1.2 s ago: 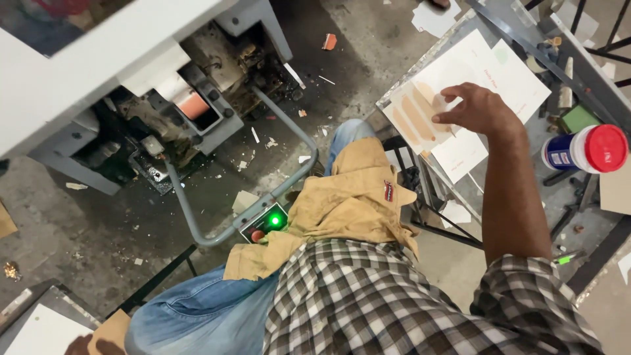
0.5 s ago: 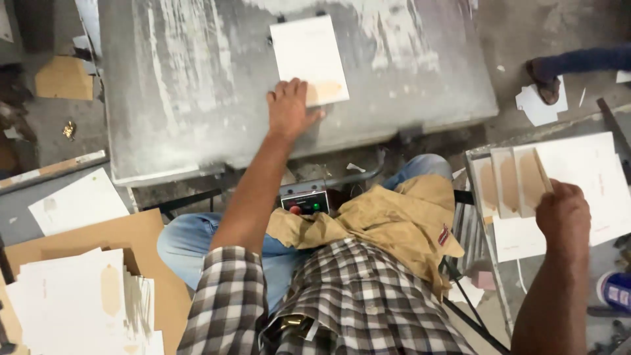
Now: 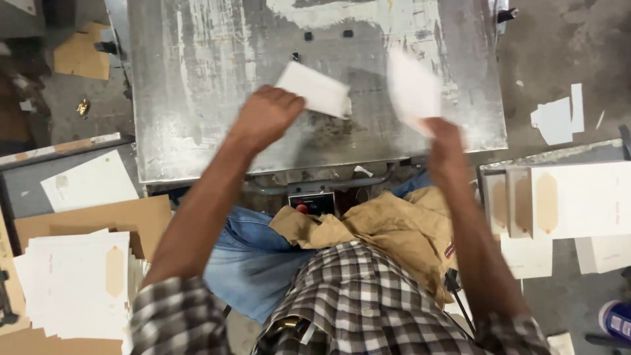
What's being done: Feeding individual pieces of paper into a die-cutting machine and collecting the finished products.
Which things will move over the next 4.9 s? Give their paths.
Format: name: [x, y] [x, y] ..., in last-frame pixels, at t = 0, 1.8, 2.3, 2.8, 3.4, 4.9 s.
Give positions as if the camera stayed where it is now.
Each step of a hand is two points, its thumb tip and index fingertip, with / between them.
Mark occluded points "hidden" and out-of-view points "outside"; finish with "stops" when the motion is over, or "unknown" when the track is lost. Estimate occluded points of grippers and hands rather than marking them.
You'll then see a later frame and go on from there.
white printed paper sheet: [314, 90] hidden hidden [73, 280] [73, 280] hidden
white printed paper sheet: [414, 89] hidden hidden hidden [327, 84] hidden
white printed paper sheet: [578, 200] [584, 195] [576, 197] [576, 202] [511, 120] hidden
right hand: [433, 139]/[428, 123] [521, 218]/[548, 211] [547, 223]/[550, 206] [555, 217]/[552, 215] [522, 166]/[512, 172] [452, 145]/[470, 125]

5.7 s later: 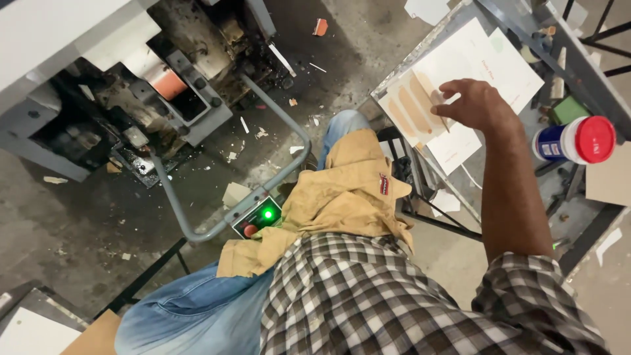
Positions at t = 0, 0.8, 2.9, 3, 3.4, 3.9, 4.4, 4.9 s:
white printed paper sheet: [461, 71] [472, 66] hidden hidden hidden hidden hidden [152, 101]
white printed paper sheet: hidden hidden [454, 61] [454, 61] [449, 58] [454, 65] [454, 71] [428, 31]
right hand: [434, 111]/[443, 88] [483, 96]/[478, 88] [360, 94]/[370, 61] [374, 95]/[391, 59] [427, 109]/[438, 83] [435, 111]/[442, 87] [453, 98]/[447, 92] [443, 76]/[432, 68]

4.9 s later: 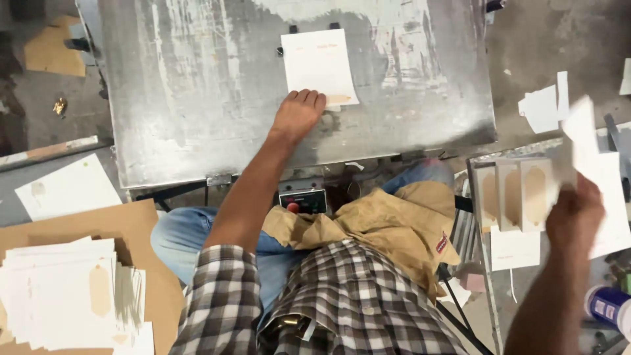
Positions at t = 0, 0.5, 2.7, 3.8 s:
white printed paper sheet: [318, 67] [151, 136] hidden [69, 301]
white printed paper sheet: [580, 143] [324, 88] hidden [320, 83]
white printed paper sheet: hidden [554, 191] [585, 181] [493, 66]
left hand: [315, 109]/[318, 98] [132, 176]/[141, 160] [125, 213]/[113, 206] [315, 112]/[318, 107]
right hand: [565, 186]/[556, 175] [348, 130]/[333, 116] [532, 207]/[549, 191] [512, 132]/[501, 116]

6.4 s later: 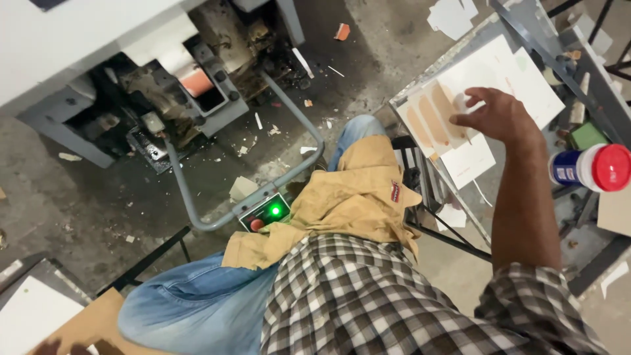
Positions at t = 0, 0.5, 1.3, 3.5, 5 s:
white printed paper sheet: hidden hidden [112, 183] hidden outside
white printed paper sheet: [483, 79] [487, 81] [239, 98] hidden [51, 239]
white printed paper sheet: hidden hidden [466, 89] [485, 80] [221, 94]
right hand: [453, 123]/[468, 95] [484, 107]/[479, 99] [290, 114]/[272, 109] [454, 125]/[470, 89] [266, 119]/[249, 113]

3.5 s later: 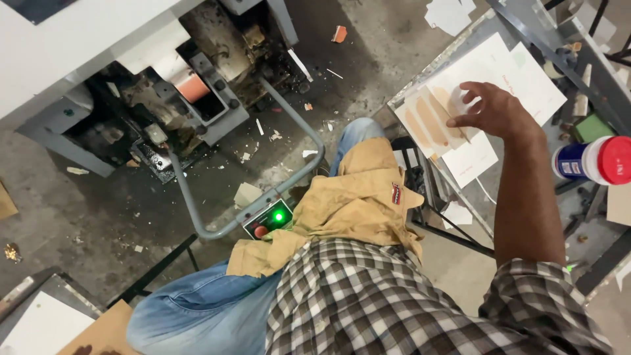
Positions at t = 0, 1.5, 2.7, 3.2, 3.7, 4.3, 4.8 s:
white printed paper sheet: hidden [53, 265] hidden hidden hidden outside outside
white printed paper sheet: [478, 79] [213, 109] hidden hidden hidden [131, 49] [189, 112]
white printed paper sheet: hidden [476, 78] [476, 78] [474, 60] [478, 61] [486, 65] [376, 27]
left hand: [100, 334]/[86, 331] [78, 289]/[81, 269] unknown
right hand: [450, 124]/[464, 87] [260, 129]/[243, 124] [330, 87]/[330, 64] [440, 112]/[459, 84] [448, 110]/[459, 76] [481, 90]/[476, 82] [394, 66]/[389, 62]

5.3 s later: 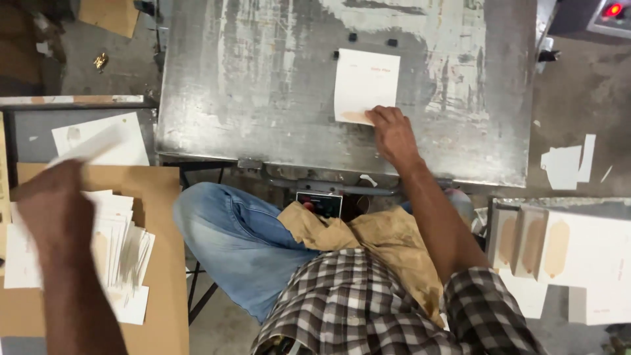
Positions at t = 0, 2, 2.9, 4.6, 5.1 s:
white printed paper sheet: [89, 150] hidden [75, 260] hidden hidden
white printed paper sheet: [367, 87] hidden [368, 81] [43, 266] [33, 272]
white printed paper sheet: [587, 251] [608, 240] [612, 243] hidden hidden
left hand: [72, 190]/[84, 177] [152, 192]/[150, 176] [361, 123]/[365, 107] [114, 260]/[98, 256] [112, 256]/[90, 249]
right hand: [380, 124]/[370, 114] [544, 253]/[557, 243] [597, 269]/[599, 258] unknown

